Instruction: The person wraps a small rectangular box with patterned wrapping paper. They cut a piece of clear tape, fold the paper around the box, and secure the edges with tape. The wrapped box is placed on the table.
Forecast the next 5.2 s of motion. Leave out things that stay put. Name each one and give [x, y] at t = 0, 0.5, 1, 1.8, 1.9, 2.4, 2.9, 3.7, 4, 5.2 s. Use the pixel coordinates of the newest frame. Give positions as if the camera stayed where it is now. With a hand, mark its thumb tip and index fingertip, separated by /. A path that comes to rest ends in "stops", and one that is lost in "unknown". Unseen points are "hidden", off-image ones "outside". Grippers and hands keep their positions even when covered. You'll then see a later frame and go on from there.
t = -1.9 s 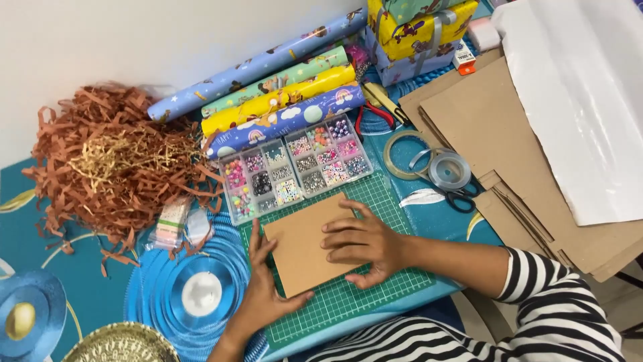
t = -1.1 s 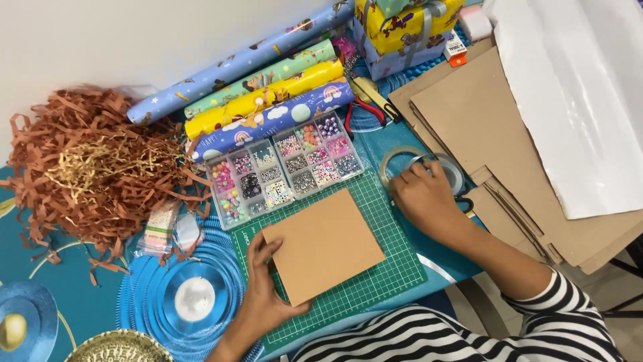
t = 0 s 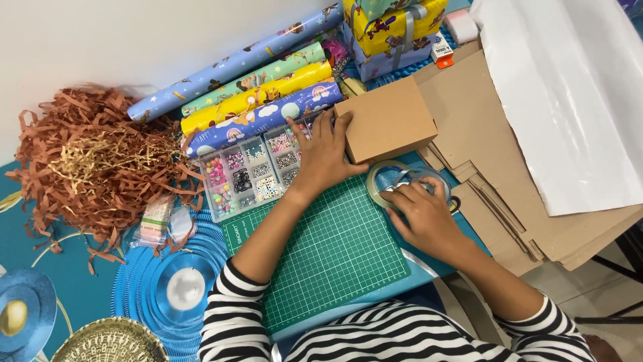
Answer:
roll of clear yellowish tape: [391, 183] [356, 202] [237, 239] [184, 259] [186, 259] [192, 258] [209, 266] [200, 284] [198, 288] [168, 281]
left hand: [374, 168]/[349, 115] [367, 168]/[339, 122] [301, 239]/[301, 234] [298, 246]/[287, 242] [298, 246]/[288, 242] [297, 244]/[286, 242] [308, 255]/[297, 253] [306, 259]/[285, 236] [309, 260]/[288, 240] [319, 262]/[289, 242]
right hand: [388, 209]/[382, 198] [381, 232]/[371, 219] [322, 246]/[317, 235] [287, 232]/[277, 216] [287, 232]/[277, 217] [288, 232]/[283, 221] [297, 221]/[297, 225] [294, 224]/[297, 226] [292, 226]/[299, 227] [300, 237]/[295, 243]

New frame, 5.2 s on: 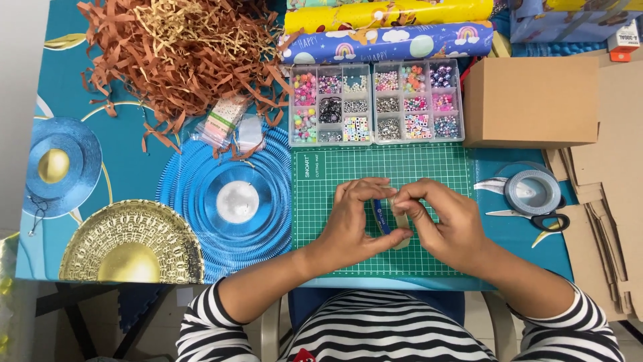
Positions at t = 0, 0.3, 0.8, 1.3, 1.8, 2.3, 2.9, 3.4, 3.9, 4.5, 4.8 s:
black-handled scissors: [533, 217] [533, 217] [533, 217] [533, 217] [533, 217] [536, 214] [539, 211] [521, 234] [519, 241] [519, 247] [482, 230]
left hand: [407, 232]/[385, 199] [404, 227]/[386, 198] [401, 220]/[390, 196] [399, 213]/[401, 192] [404, 225]/[412, 199] [403, 228]/[409, 195] [409, 234]/[415, 184] [405, 235]/[417, 185] [405, 229]/[413, 186] [406, 232]/[418, 194] [405, 227]/[418, 189]
right hand: [404, 198]/[396, 203] [403, 201]/[397, 204] [415, 173]/[414, 158] [417, 176]/[419, 149] [424, 186]/[431, 150] [508, 192]/[500, 174] [567, 222]/[555, 206] [544, 256]/[544, 237] [540, 267]/[542, 237] [546, 269]/[522, 230] [491, 256]/[472, 213]

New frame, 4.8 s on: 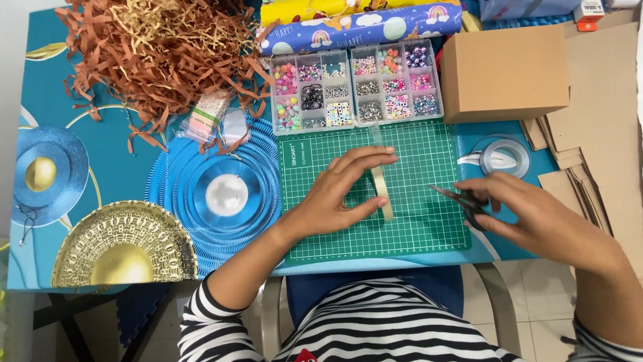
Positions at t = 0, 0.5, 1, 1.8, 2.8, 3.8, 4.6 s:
black-handled scissors: [464, 201] [433, 174] [431, 170] [435, 173] [429, 172] stops
piece of clear tape: hidden hidden hidden [364, 132] [420, 96] [416, 81] [416, 59]
left hand: [386, 200]/[395, 160] [387, 202]/[397, 166] [388, 208]/[398, 162] [388, 213]/[362, 133] [390, 220]/[364, 145] [386, 210]/[368, 143] [388, 212]/[367, 142]
right hand: [475, 226]/[453, 187] [456, 193]/[430, 153] [454, 184]/[424, 155] [454, 186]/[436, 170] [455, 97]/[428, 106] [421, 75]/[451, 73] [430, 57]/[442, 60]

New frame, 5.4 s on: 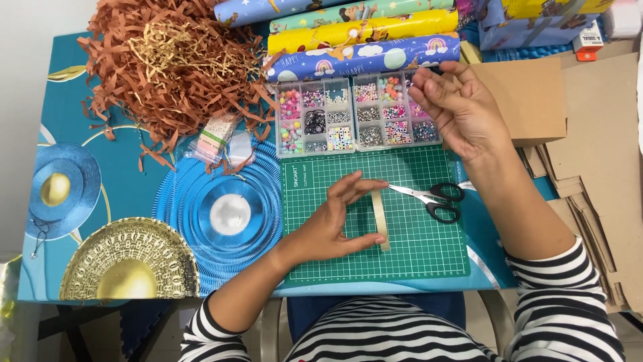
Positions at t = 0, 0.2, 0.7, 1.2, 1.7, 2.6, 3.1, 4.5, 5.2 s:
roll of clear yellowish tape: [380, 220] [379, 220] [380, 221] [385, 222] [385, 216] [382, 217] [382, 219] [385, 220] [366, 211]
piece of clear tape: [422, 82] [426, 81] hidden hidden hidden hidden [541, 248] stops
left hand: [383, 238]/[362, 170] [383, 239]/[362, 171] [384, 242]/[374, 187] [387, 246]/[388, 205] [386, 239]/[387, 198] [387, 247]/[379, 204] [385, 247]/[381, 202] [392, 252]/[372, 199] [377, 229]/[373, 190]
right hand: [428, 89]/[444, 66] [432, 84]/[429, 68] [441, 100]/[439, 76] [493, 194]/[486, 182] [510, 254]/[503, 242] [537, 273]/[558, 270] [545, 264]/[556, 257] [393, 212]/[393, 210] [391, 193]/[391, 194]

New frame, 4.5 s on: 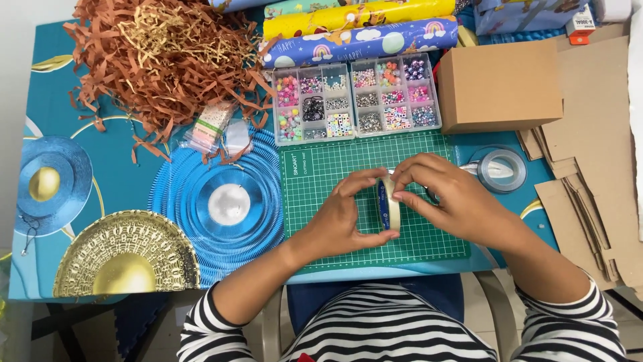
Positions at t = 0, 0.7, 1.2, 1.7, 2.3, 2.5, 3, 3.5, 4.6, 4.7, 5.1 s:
roll of clear yellowish tape: [389, 204] [369, 196] [372, 201] [370, 194] [372, 194] [372, 195] [370, 198] [370, 198] [368, 195] [370, 195] [373, 197]
black-handled scissors: [427, 191] hidden hidden [428, 182] [440, 193] [454, 183] [422, 179] [417, 175] [461, 162] [484, 172] [495, 173]
left hand: [396, 236]/[375, 183] [380, 213]/[375, 174] [379, 205]/[381, 180] [380, 208]/[379, 164] [380, 205]/[383, 164] [379, 206]/[383, 165] [376, 208]/[382, 166] [376, 208]/[382, 166] [379, 213]/[362, 154] [380, 215]/[358, 155] [384, 220]/[349, 159]
right hand: [396, 196]/[396, 194] [394, 176]/[394, 177] [384, 163]/[387, 165] [438, 197]/[435, 177] [466, 205]/[438, 178] [471, 205]/[454, 173] [434, 199]/[420, 166] [430, 193]/[414, 166] [475, 184]/[469, 154] [492, 193]/[494, 172] [512, 188]/[506, 162]

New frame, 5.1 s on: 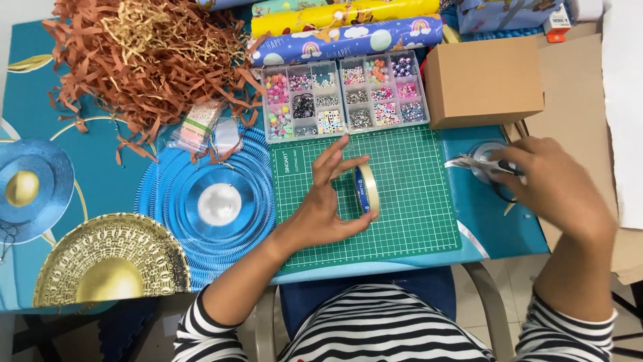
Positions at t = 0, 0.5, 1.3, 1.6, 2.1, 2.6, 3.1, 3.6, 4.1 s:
roll of clear yellowish tape: [367, 191] [441, 168] [499, 166] stops
black-handled scissors: [482, 167] [499, 168] stops
blue rainbow-print wrapping paper roll: [347, 42] [347, 42] [347, 42] [347, 42] [347, 42] [347, 42] [347, 42] [347, 42] [360, 42]
piece of clear tape: hidden hidden [373, 162] [332, 211] hidden hidden hidden hidden hidden
left hand: [378, 214]/[342, 152] [369, 224]/[337, 156] [369, 203]/[357, 149] [332, 160]/[307, 116] [326, 127]/[338, 85] [304, 21]/[307, 5] [255, 1]/outside [283, 17]/[291, 10] [344, 16]/outside
right hand: [499, 180]/[493, 156] [432, 199]/[435, 187] [395, 178]/[396, 174] [341, 218]/[343, 219] [327, 194]/[346, 199] [338, 220]/[348, 225] [341, 220]/[350, 223] [339, 226]/[347, 226] [343, 225]/[348, 225]

